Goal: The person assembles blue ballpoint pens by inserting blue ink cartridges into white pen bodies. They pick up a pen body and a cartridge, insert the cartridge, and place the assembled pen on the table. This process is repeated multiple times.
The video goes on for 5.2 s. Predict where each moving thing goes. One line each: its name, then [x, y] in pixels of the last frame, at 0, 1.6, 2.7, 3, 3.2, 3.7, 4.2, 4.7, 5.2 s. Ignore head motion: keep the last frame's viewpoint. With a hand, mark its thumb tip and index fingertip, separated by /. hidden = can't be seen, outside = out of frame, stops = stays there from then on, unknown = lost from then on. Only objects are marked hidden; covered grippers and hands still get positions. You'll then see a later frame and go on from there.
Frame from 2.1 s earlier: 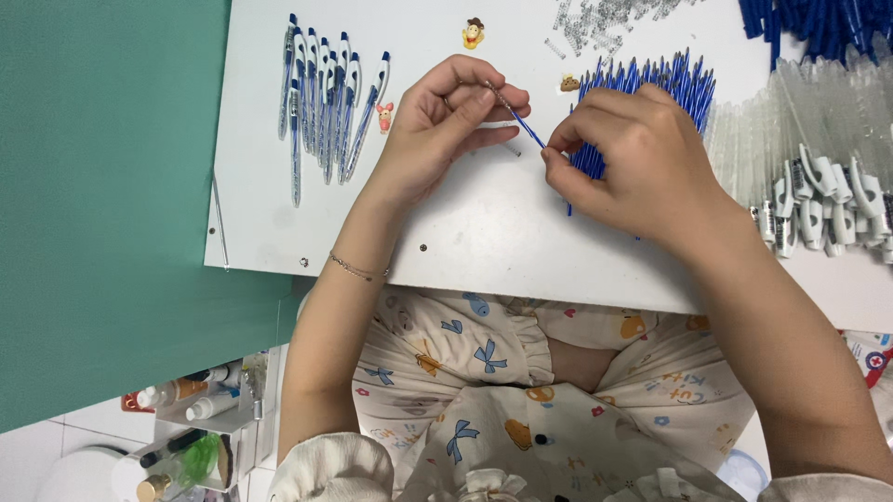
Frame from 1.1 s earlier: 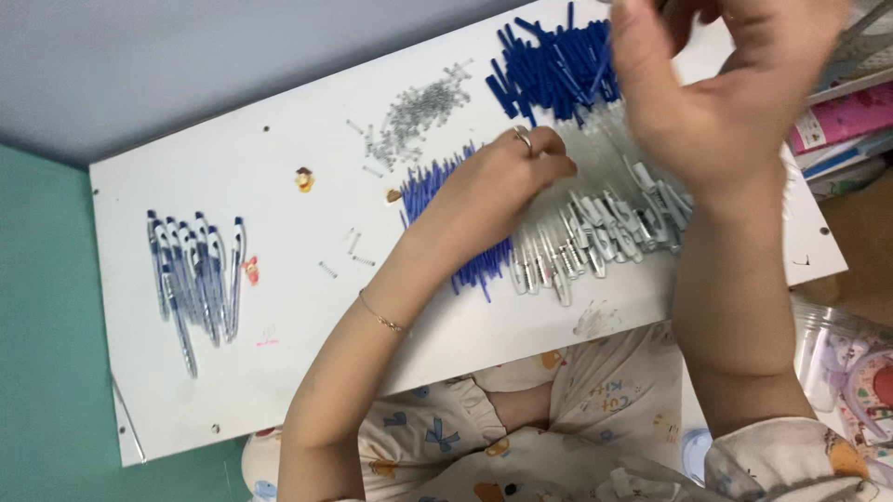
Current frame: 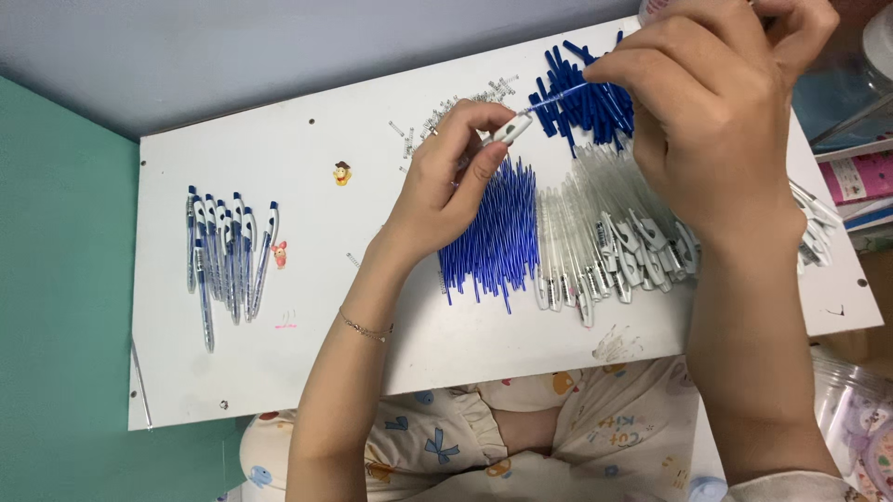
clear pen body with white clip: [493, 141] [426, 135] [460, 150] [448, 148] [462, 151] [490, 156] [483, 160] [486, 159] [477, 156]
dark blue pen plunger: hidden hidden [573, 14] [443, 28] [438, 21] [434, 57] [429, 68] [429, 62] [427, 72]
left hand: [499, 145]/[509, 125] [425, 108]/[435, 63] [451, 116]/[482, 83] [422, 127]/[444, 78] [437, 135]/[451, 84] [466, 140]/[480, 77] [461, 140]/[477, 96] [462, 140]/[478, 88] [454, 137]/[469, 86]
right hand: [655, 40]/[595, 79] [535, 11]/[569, 38] outside/[591, 32] [449, 33]/[458, 8] [438, 17]/outside [431, 64]/[415, 3] [427, 76]/[405, 26] [426, 71]/[406, 29] [430, 82]/[413, 48]

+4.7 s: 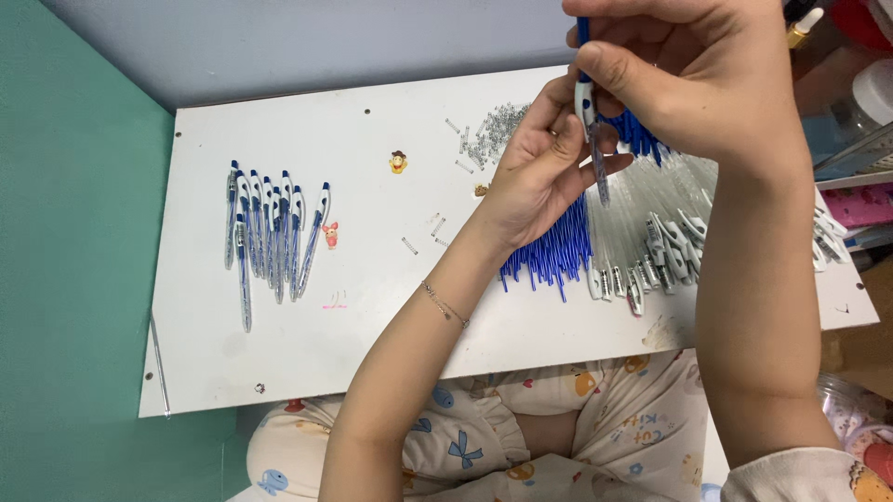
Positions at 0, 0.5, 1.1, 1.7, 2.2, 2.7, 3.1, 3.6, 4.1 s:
clear pen body with white clip: [593, 139] [587, 136] [571, 143] [575, 137] [570, 145] [537, 98] hidden hidden hidden
dark blue pen plunger: [583, 42] [574, 51] [551, 71] hidden hidden [556, 23] hidden hidden hidden
left hand: [577, 120]/[594, 77] [572, 116]/[586, 75] [552, 108]/[561, 59] [560, 112]/[567, 62] [559, 113]/[564, 75] [542, 77]/[551, 30] [355, 158]/[346, 129] [316, 183]/[289, 153] [432, 218]/[438, 208]
right hand: [575, 50]/[573, 10] [572, 62]/[569, 29] [549, 79]/[544, 59] [558, 58]/[550, 53] [542, 81]/[543, 64] [568, 80]/[589, 15] [609, 130]/[602, 125] [543, 207]/[578, 212] [547, 217]/[586, 219]

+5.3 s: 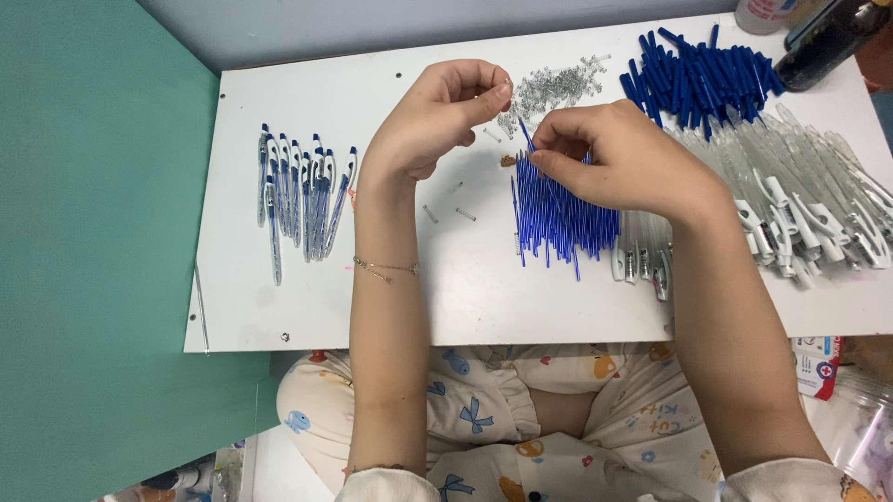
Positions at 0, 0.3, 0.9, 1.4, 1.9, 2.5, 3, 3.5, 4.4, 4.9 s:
blue ink cartridge: [529, 139] [544, 132] hidden hidden [610, 34] [613, 43] hidden hidden hidden hidden
clear pen body with white clip: hidden hidden hidden [652, 160] [537, 48] [561, 69] [518, 73] [531, 82] [567, 74] [580, 79]
small metal spring: [511, 103] [541, 112] hidden hidden [595, 39] hidden hidden hidden hidden hidden
left hand: [510, 91]/[504, 105] [538, 113]/[537, 120] [600, 254]/[616, 272] [660, 162]/[676, 164] [544, 42]/[560, 34] [563, 63]/[579, 53] [521, 36]/[544, 0] [542, 53]/[567, 17] [571, 78]/[575, 6] [585, 84]/[599, 19]

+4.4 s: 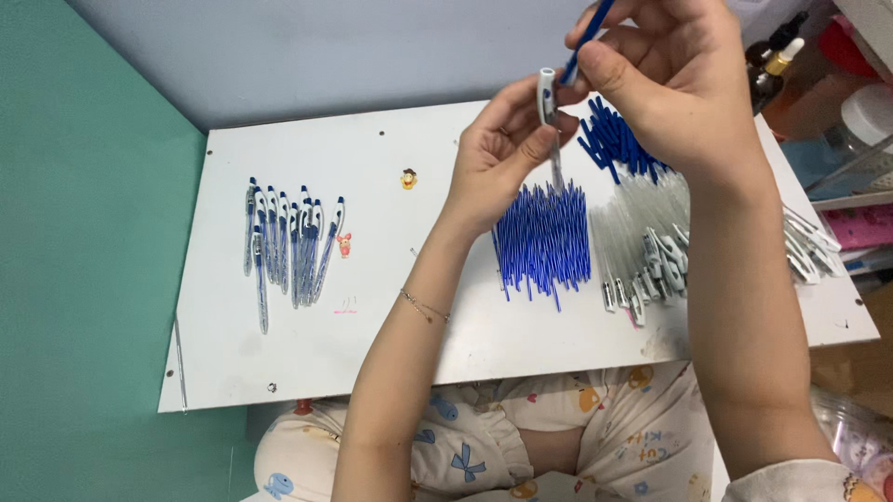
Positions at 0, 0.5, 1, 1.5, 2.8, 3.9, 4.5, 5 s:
clear pen body with white clip: [551, 128] [563, 131] [571, 141] [571, 143] [565, 144] [360, 215] [295, 250] [254, 273]
dark blue pen plunger: [587, 38] [592, 38] [601, 49] [603, 59] [582, 76] hidden hidden hidden
left hand: [555, 131]/[554, 76] [570, 135]/[577, 85] [576, 148]/[586, 98] [580, 149]/[588, 96] [577, 145]/[577, 89] [375, 215]/[354, 154] [290, 263]/[286, 219] [430, 224]/[446, 219]
right hand: [580, 52]/[595, 24] [599, 35]/[607, 14] [607, 49]/[607, 36] [610, 67]/[613, 40] [586, 75]/[570, 58] [526, 153]/[523, 117] [555, 176]/[546, 175] [513, 252]/[565, 257]

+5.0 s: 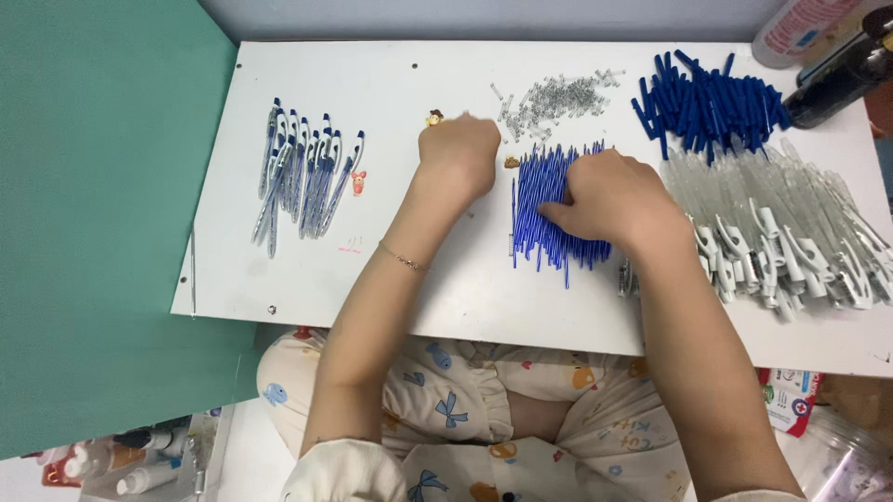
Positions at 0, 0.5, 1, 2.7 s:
blue ink cartridge: hidden [566, 143] [497, 144] hidden
left hand: [460, 166]/[479, 163] [445, 192]/[458, 203] [457, 84]/[476, 77] [645, 263]/[650, 273]
right hand: [541, 208]/[596, 222] [582, 170]/[601, 192] [512, 187]/[512, 188] [711, 32]/[720, 92]

